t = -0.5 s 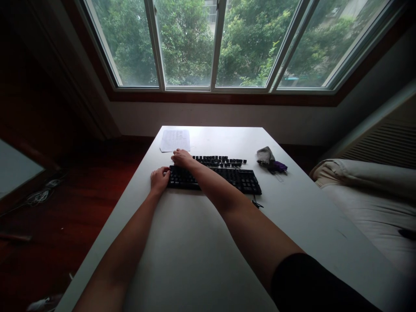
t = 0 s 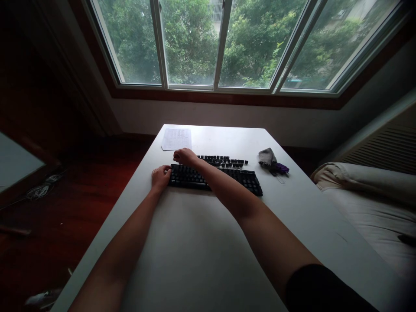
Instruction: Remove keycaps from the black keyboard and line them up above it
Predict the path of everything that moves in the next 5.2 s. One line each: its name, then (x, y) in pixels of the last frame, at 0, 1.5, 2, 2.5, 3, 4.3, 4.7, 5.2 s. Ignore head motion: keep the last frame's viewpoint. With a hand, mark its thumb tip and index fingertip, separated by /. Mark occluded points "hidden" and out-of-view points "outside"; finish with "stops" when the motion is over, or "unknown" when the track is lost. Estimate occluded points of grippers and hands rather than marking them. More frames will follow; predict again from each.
black keycap: (174, 159) (175, 171) (175, 173) hidden hidden hidden hidden hidden
right hand: (176, 160)/(176, 159) (175, 171)/(177, 171) (176, 172)/(177, 171) (174, 179)/(176, 170) (176, 180)/(178, 172) (182, 162)/(183, 160) (181, 161)/(182, 160) (182, 167)/(182, 166)

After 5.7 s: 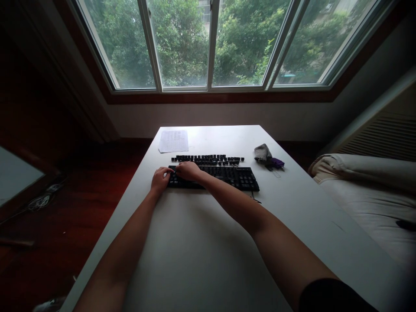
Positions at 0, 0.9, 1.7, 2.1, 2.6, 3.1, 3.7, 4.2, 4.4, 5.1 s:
black keycap: hidden hidden hidden hidden hidden hidden (183, 161) (183, 161) (183, 166) (184, 170)
left hand: (169, 174)/(173, 172) (170, 174)/(174, 172) (174, 175)/(178, 173) (173, 176)/(178, 174) (178, 170)/(180, 169) (185, 163)/(183, 162) (184, 164)/(183, 162) (184, 163)/(184, 161) (184, 169)/(184, 167) (185, 172)/(184, 172)
right hand: (178, 173)/(178, 173) (177, 173)/(180, 174) (179, 179)/(179, 173) (180, 181)/(180, 175) (198, 202)/(194, 195) (199, 203)/(196, 199) stops

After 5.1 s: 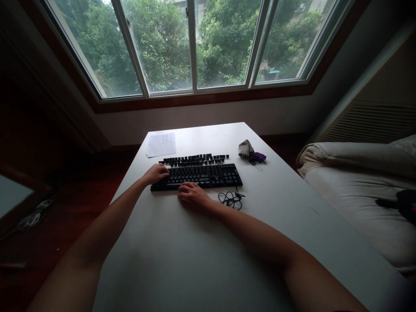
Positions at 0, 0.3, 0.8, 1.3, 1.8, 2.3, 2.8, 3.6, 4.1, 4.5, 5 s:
black keycap: hidden hidden hidden hidden hidden hidden (171, 163) (169, 166) (172, 172) stops
left hand: (169, 174)/(169, 174) (169, 175)/(169, 174) (170, 175)/(170, 174) (166, 160)/(162, 167) (170, 162)/(167, 168) (173, 165)/(173, 163) (172, 166)/(172, 164) (171, 168)/(171, 169) (173, 175)/(173, 175) stops

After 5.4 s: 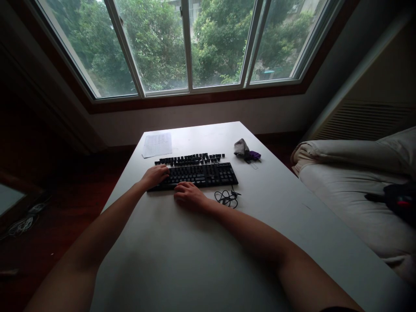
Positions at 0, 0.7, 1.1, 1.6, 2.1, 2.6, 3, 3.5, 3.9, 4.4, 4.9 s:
black keycap: hidden hidden hidden hidden (172, 163) (171, 163) (169, 165) (171, 171) (170, 174) hidden hidden
left hand: (168, 176)/(168, 175) (169, 164)/(165, 171) (171, 164)/(168, 171) (173, 164)/(173, 161) (173, 165)/(174, 163) (172, 165)/(172, 164) (171, 168)/(171, 166) (171, 172)/(173, 173) stops

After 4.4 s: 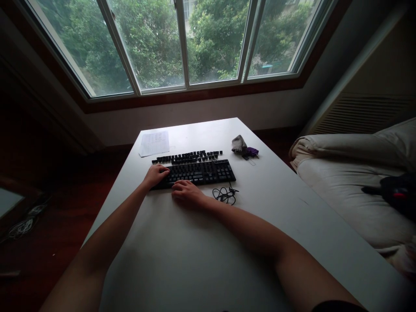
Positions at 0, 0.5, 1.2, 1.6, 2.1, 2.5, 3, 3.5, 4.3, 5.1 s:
left hand: (169, 172)/(170, 171) (169, 174)/(170, 172) (168, 173)/(169, 172) (169, 174)/(170, 172) (167, 171)/(168, 168) (166, 159)/(162, 167) (171, 163)/(167, 171) (171, 176)/(172, 172) (169, 177)/(168, 171) (172, 183)/(169, 170)
right hand: (176, 200)/(174, 197) (175, 199)/(173, 197) (175, 199)/(173, 197) (175, 199)/(173, 197) (176, 199)/(173, 197) (176, 199)/(173, 197) (175, 199)/(173, 197) (173, 169)/(173, 168) (171, 161)/(171, 160) (174, 169)/(172, 168)

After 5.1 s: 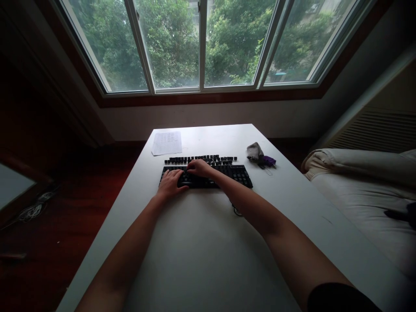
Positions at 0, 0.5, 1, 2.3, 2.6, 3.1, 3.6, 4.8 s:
left hand: (187, 186)/(185, 172) (187, 187)/(185, 172) (184, 181)/(184, 172) (175, 176)/(176, 174) stops
right hand: (189, 171)/(187, 170) (188, 173)/(187, 172) (186, 167)/(188, 169) (190, 162)/(190, 161) (188, 165)/(188, 163) (188, 165)/(188, 163) (189, 164)/(190, 163) (190, 170)/(189, 169)

